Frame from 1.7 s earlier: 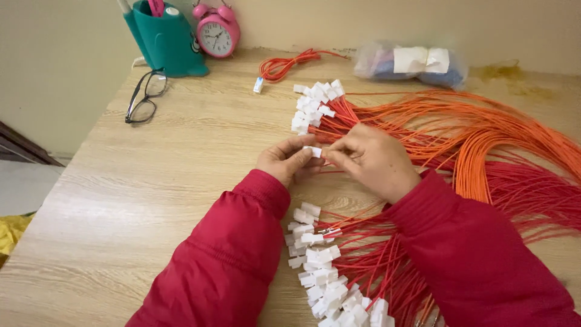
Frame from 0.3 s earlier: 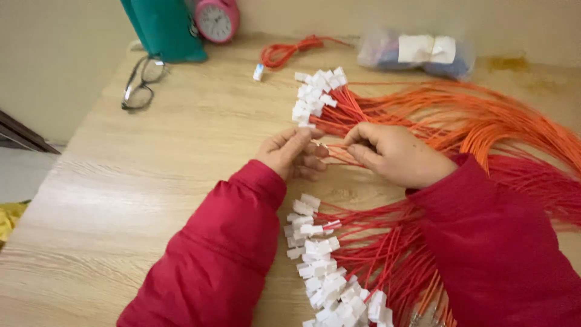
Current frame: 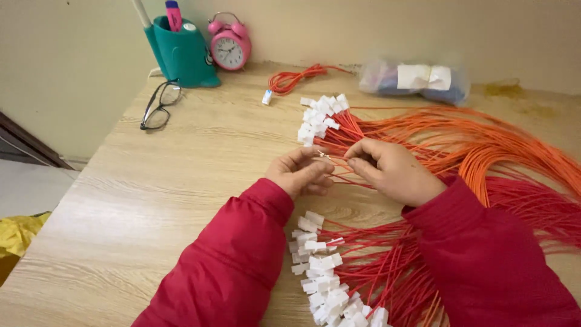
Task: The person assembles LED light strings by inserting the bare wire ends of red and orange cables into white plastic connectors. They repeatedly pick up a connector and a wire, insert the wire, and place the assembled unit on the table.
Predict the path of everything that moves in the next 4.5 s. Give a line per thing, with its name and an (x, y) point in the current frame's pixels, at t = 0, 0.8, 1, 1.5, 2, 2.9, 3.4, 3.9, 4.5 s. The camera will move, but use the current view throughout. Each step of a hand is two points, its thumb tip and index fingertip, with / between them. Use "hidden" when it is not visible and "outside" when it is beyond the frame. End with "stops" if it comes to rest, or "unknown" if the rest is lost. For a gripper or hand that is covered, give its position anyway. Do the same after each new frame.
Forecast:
orange wire with metal terminal: (338, 160) (327, 161) (325, 161) (326, 161) (336, 160) (347, 142) (345, 137) (358, 126) (361, 125)
orange wire with metal terminal: hidden hidden hidden hidden hidden (357, 133) (354, 133) (368, 119) (369, 115)
left hand: (327, 165)/(326, 153) (329, 166)/(325, 168) (329, 166)/(327, 164) (332, 166)/(328, 163) (331, 166)/(329, 161) (331, 209)/(331, 196) (329, 223)/(324, 217) (345, 224)/(322, 232) (341, 227)/(333, 222)
right hand: (353, 163)/(345, 161) (340, 165)/(337, 159) (338, 166)/(335, 160) (338, 163)/(333, 160) (345, 153)/(341, 156) (352, 148)/(352, 147) (353, 140)/(354, 143) (365, 132)/(365, 134) (367, 129)/(366, 133)

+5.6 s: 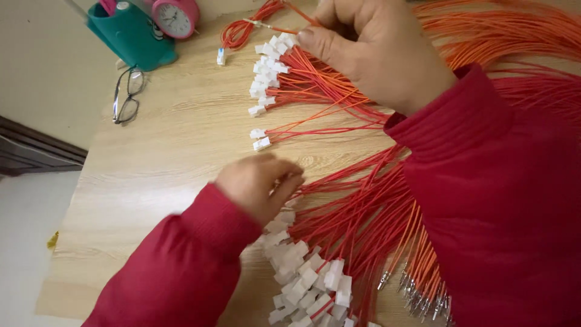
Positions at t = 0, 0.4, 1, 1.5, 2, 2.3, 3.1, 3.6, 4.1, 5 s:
white connector with red wire: hidden hidden hidden hidden (275, 163) (275, 163) (265, 172) (266, 174) (260, 166) (260, 160)
white connector with red wire: hidden hidden hidden hidden (254, 155) (256, 152) (243, 130) (244, 121) (244, 120) (246, 149)
orange wire with metal terminal: (283, 30) (285, 33) (287, 47) (302, 141) (305, 144) (295, 136) (300, 107) (305, 102) (302, 113) (296, 149)
orange wire with metal terminal: (302, 14) (300, 15) (299, 36) (303, 135) (300, 134) (295, 125) (300, 102) (307, 97) (307, 99) (295, 144)
left hand: (299, 179)/(300, 177) (335, 174)/(320, 178) (316, 182)/(320, 168) (298, 177)/(301, 149) (256, 162)/(262, 149) (257, 162)/(262, 144) (256, 166)/(265, 148) (255, 167)/(264, 156) (255, 155)/(264, 148) (254, 154)/(253, 142)
right hand: (299, 34)/(308, 50) (298, 36)/(307, 50) (293, 55)/(297, 62) (310, 175)/(307, 163) (322, 162)/(315, 154) (307, 143)/(311, 149) (310, 123)/(315, 133) (311, 116)/(316, 126) (310, 118)/(317, 125) (314, 164)/(314, 154)

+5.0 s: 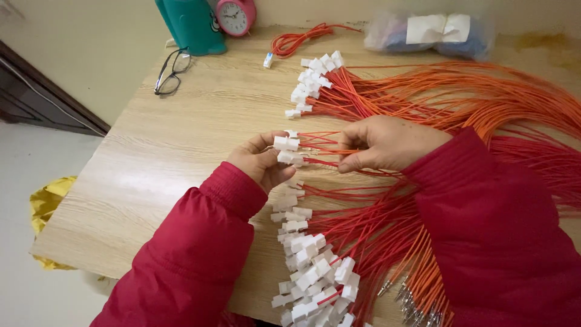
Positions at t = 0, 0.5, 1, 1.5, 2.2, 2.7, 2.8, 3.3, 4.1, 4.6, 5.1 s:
white connector with red wire: (290, 157) (292, 158) (294, 167) (301, 169) (295, 162) (282, 172) (280, 170) hidden hidden (282, 160) (285, 158)
white connector with red wire: (286, 143) (283, 140) (286, 143) (288, 136) (284, 145) (292, 111) (292, 109) (290, 117) (291, 117) (279, 169) (281, 166)
orange wire with metal terminal: (330, 153) (332, 146) (331, 147) (329, 142) (326, 149) (337, 124) (336, 122) (333, 128) (335, 129) (331, 161) (333, 135)
orange wire with metal terminal: (330, 148) (332, 143) (331, 144) (331, 139) (327, 146) (339, 121) (339, 120) (338, 120) (340, 119) (333, 157) (334, 128)
left hand: (286, 150)/(286, 139) (290, 150)/(287, 141) (295, 164)/(292, 153) (291, 167)/(294, 162) (299, 167)/(298, 158) (285, 175)/(284, 166) (281, 175)/(280, 167) (316, 157)/(315, 152) (323, 152)/(319, 148) (278, 181)/(275, 171) (285, 144)/(283, 148)
right hand: (344, 170)/(344, 162) (343, 160)/(334, 149) (337, 162)/(331, 160) (337, 155)/(342, 161) (333, 163)/(335, 165) (344, 139)/(347, 144) (343, 138)/(347, 142) (341, 139)/(346, 138) (342, 136)/(346, 137) (343, 164)/(341, 167) (336, 135)/(335, 149)

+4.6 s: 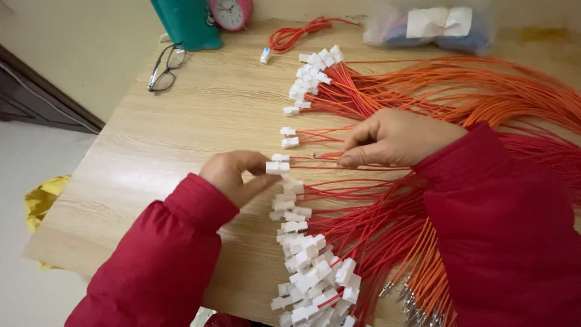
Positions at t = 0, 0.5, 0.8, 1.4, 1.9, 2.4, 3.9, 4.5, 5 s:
white connector with red wire: (281, 158) (283, 155) (285, 146) (289, 129) (292, 116) (300, 122) (296, 120) (300, 122) (302, 124)
orange wire with metal terminal: (330, 159) (330, 132) (323, 112) (319, 108) (305, 106) (306, 107) (304, 117) (301, 119) (306, 122)
orange wire with metal terminal: (332, 154) (334, 125) (327, 105) (326, 103) (315, 100) (315, 101) (316, 107) stops
left hand: (276, 179)/(273, 169) (283, 141)/(282, 145) (285, 159)/(281, 150) (289, 135)/(290, 132) (303, 117)/(303, 109) (295, 111)/(304, 115) (295, 120)/(297, 103) (299, 122)/(299, 105) (303, 124)/(302, 108)
right hand: (343, 162)/(341, 165) (336, 132)/(335, 146) (339, 122)/(334, 122) (333, 114)/(332, 113) (323, 113)/(320, 110) (326, 111)/(323, 112) (325, 117)/(326, 123) (317, 119)/(320, 124) (315, 120)/(319, 126)

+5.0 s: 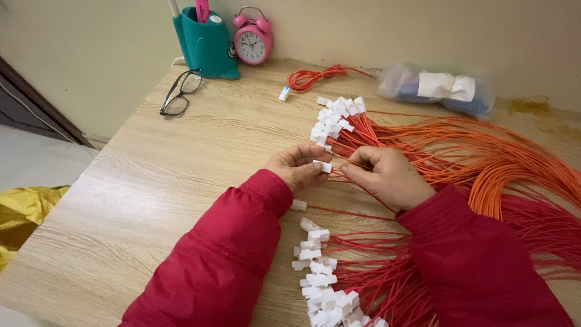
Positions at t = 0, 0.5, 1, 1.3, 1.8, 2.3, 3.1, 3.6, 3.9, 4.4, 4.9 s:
white connector with red wire: (299, 205) (299, 205) (299, 205) (299, 205) (298, 206) (310, 173) (312, 169) (311, 169) (311, 170) (316, 172) (319, 172)
orange wire with metal terminal: (343, 158) (342, 160) (334, 154) (331, 166) (331, 167) (331, 169) (332, 164) (334, 170) stops
left hand: (323, 166)/(322, 151) (325, 168)/(325, 152) (317, 164)/(314, 145) (305, 186)/(305, 169) (293, 213)/(302, 200) (306, 173)/(313, 165) (308, 157)/(312, 161) (309, 156)/(312, 163) (309, 155)/(311, 162) (315, 158)/(315, 164) (319, 160)/(318, 165)
right hand: (344, 168)/(346, 173) (343, 171)/(341, 173) (352, 153)/(343, 155) (340, 169)/(337, 167) (342, 168)/(338, 169) (343, 168)/(339, 172) (344, 165)/(340, 165) (345, 172)/(343, 175) (344, 173)/(343, 178) (340, 174)/(340, 178) (340, 175)/(340, 179)

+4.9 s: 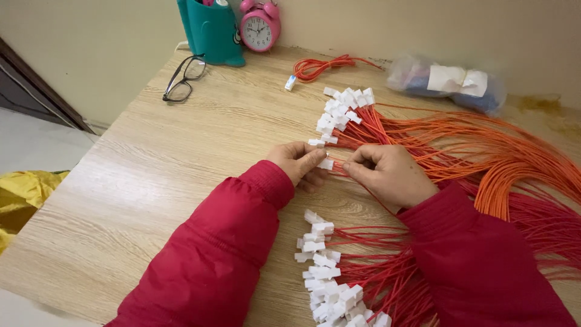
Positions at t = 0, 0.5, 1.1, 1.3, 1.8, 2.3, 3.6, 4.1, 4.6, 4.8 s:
white connector with red wire: (325, 163) (325, 165) (331, 158) (331, 159) (327, 158) (322, 153) (342, 172) stops
orange wire with metal terminal: (339, 162) (338, 162) (343, 161) (343, 161) (340, 160) (345, 161) (363, 179) stops
left hand: (325, 151)/(323, 157) (326, 151)/(323, 155) (329, 153)/(329, 150) (327, 157)/(329, 151) (325, 156)/(327, 150) (317, 153)/(311, 133) (338, 172)/(347, 168) (336, 174)/(343, 166) stops
right hand: (346, 166)/(346, 171) (346, 169)/(344, 173) (352, 163)/(349, 167) (352, 164)/(347, 166) (350, 159)/(343, 154) (356, 226)/(360, 219) (471, 225)/(468, 217) (463, 282)/(460, 277) (449, 309)/(448, 300) (452, 303)/(455, 292)

